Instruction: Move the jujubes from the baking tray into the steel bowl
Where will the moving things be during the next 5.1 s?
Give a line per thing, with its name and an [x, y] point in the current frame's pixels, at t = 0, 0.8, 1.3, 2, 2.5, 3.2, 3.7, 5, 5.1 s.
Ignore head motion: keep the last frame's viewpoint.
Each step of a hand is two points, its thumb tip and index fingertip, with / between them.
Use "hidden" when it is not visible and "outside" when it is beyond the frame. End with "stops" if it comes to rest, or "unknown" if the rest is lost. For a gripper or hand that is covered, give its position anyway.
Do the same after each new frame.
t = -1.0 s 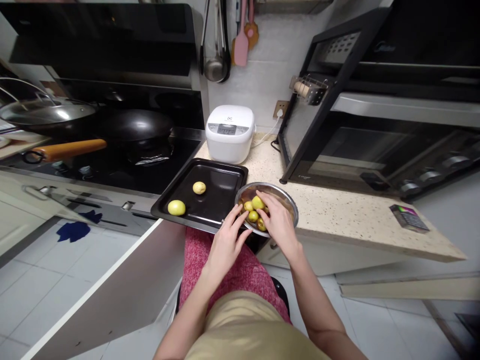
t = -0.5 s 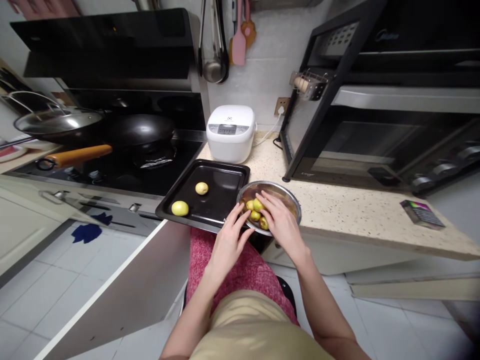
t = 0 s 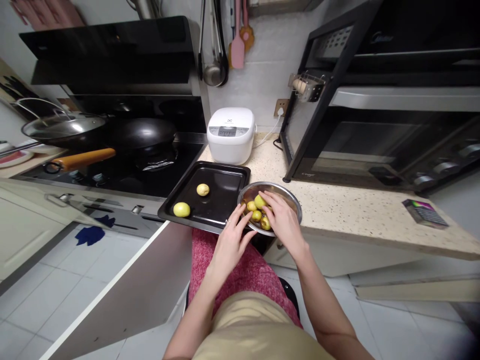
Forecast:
oval yellow-green fruit: [181, 209] [185, 209] [207, 204] [273, 219] [279, 205] stops
round pale yellow fruit: [203, 189] [203, 189] [203, 189] [203, 189] [203, 189] [203, 189] [203, 189] [265, 212] [266, 212]
left hand: [254, 231]/[256, 213] [191, 208]/[182, 199] [214, 207]/[207, 191] [263, 234]/[267, 212] [260, 232]/[262, 216] [260, 232]/[262, 218] [246, 220]/[245, 199] [267, 220]/[268, 205] [267, 220]/[269, 204]
right hand: [267, 205]/[257, 193] [268, 217]/[259, 206] [274, 218]/[266, 209] [269, 224]/[272, 211] [275, 208]/[278, 197] [275, 209]/[278, 197] [283, 213]/[284, 202] [280, 218]/[274, 203] [278, 218]/[273, 202]

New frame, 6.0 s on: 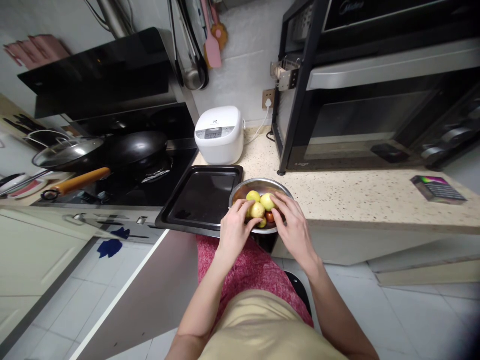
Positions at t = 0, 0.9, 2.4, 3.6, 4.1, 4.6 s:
right hand: [275, 210]/[268, 196] [274, 211]/[266, 197] [275, 211]/[267, 197] [273, 217]/[268, 218] [265, 225]/[258, 228] [276, 218]/[272, 222]

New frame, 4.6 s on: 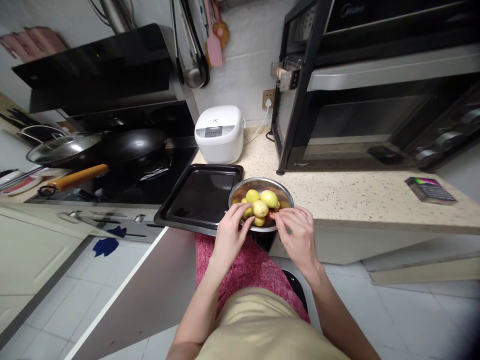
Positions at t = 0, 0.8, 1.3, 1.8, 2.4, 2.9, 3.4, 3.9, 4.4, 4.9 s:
steel bowl: [261, 204] [261, 204] [261, 204] [259, 204] [234, 183] [220, 187] [215, 187] [218, 187] [219, 185] [221, 182]
round yellow-green fruit: [253, 196] [253, 196] [253, 196] [251, 196] [221, 181] [208, 189] [203, 193] [192, 204] [188, 207] [188, 207]
oval yellow-green fruit: [269, 198] [269, 198] [269, 198] [268, 197] [237, 181] [221, 189] [217, 190] [200, 191] [186, 180] [186, 180]
round pale yellow fruit: [259, 208] [259, 208] [259, 208] [259, 208] [219, 196] [206, 203] [202, 207] [206, 218] stops
small lemon half: hidden [258, 221] [258, 221] [259, 220] [235, 198] [226, 200] [223, 200] [221, 203] [216, 203] [212, 205]
left hand: [252, 217]/[255, 206] [221, 236]/[220, 221] [222, 234]/[223, 225] [223, 237]/[223, 225] [211, 238]/[213, 214] [202, 230]/[202, 202] [205, 230]/[207, 202] [205, 231]/[208, 203] stops
right hand: [275, 216]/[271, 220] [291, 222]/[284, 222] [291, 215]/[294, 202] [277, 209]/[276, 213] [254, 181]/[250, 183] [234, 177]/[235, 181] [228, 173]/[231, 177] [227, 170]/[233, 176] [229, 167]/[234, 172] [230, 165]/[235, 168]

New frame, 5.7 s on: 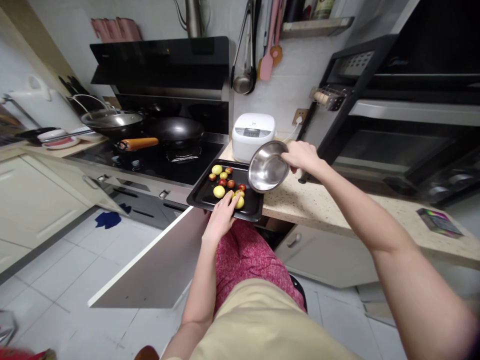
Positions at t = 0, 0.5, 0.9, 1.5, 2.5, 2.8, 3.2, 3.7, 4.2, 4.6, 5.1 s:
steel bowl: [269, 166] [291, 202] [289, 205] [282, 203] [290, 199] stops
small lemon half: [240, 194] [240, 194] [240, 194] [243, 197] [284, 207] [293, 198] stops
green jujube: hidden hidden hidden hidden [238, 192] [238, 192] [238, 192] [238, 192] [238, 189] [237, 186] [281, 192]
left hand: [234, 216]/[241, 194] [243, 210]/[242, 192] [246, 200]/[244, 187] [242, 197]/[248, 190] [284, 213]/[280, 200] [284, 215]/[286, 200] [283, 219]/[292, 212] [254, 202]/[260, 194] [225, 199]/[238, 194] [234, 189]/[241, 184] [275, 199]/[284, 195]
right hand: [287, 159]/[288, 165] [313, 208]/[313, 209] [311, 210]/[310, 211] [306, 206]/[304, 208] [285, 217]/[286, 200] [292, 203]/[292, 193] [292, 202]/[287, 196] [306, 211]/[297, 203] [301, 225]/[295, 216] [301, 225]/[295, 218] [304, 227]/[297, 220]

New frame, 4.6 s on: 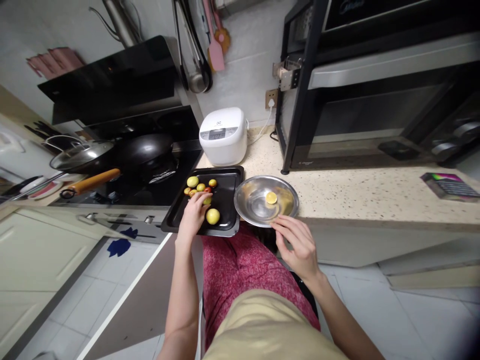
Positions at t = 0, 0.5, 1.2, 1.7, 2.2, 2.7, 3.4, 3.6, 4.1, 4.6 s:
green jujube: [207, 201] [253, 197] [262, 195] stops
dark red jujube: [208, 190] [208, 190] [208, 190] [208, 190] [210, 189] [214, 193] [244, 197] [250, 199] [255, 196] [256, 196]
left hand: [207, 204]/[214, 196] [252, 203]/[261, 198] [257, 199]/[264, 190] [244, 192]/[250, 183] [209, 196]/[213, 193] [213, 199]/[219, 195] [246, 201]/[251, 195] [251, 203]/[258, 198] [257, 209]/[261, 204] [258, 209]/[262, 204]

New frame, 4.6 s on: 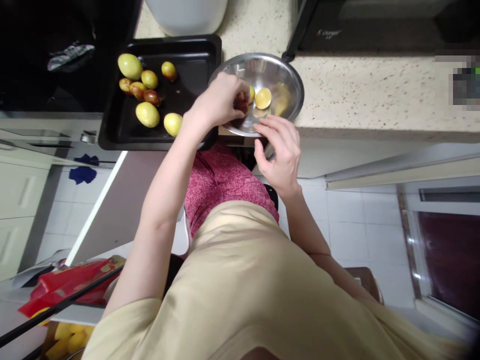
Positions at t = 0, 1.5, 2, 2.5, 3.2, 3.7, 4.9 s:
reddish-brown jujube: [151, 97] [151, 97] [151, 97] [151, 97] [157, 98] [161, 98] [259, 105]
left hand: [242, 116]/[249, 109] [259, 118]/[263, 110] [258, 118]/[262, 114] [245, 120]/[248, 110] [168, 103]/[161, 96] [167, 110]/[168, 100] [254, 132]/[254, 105]
right hand: [260, 143]/[252, 129] [264, 130]/[261, 111] [262, 130]/[261, 110] [262, 131]/[262, 114] [256, 138]/[257, 134] [260, 140]/[258, 130] [260, 117]/[254, 100]

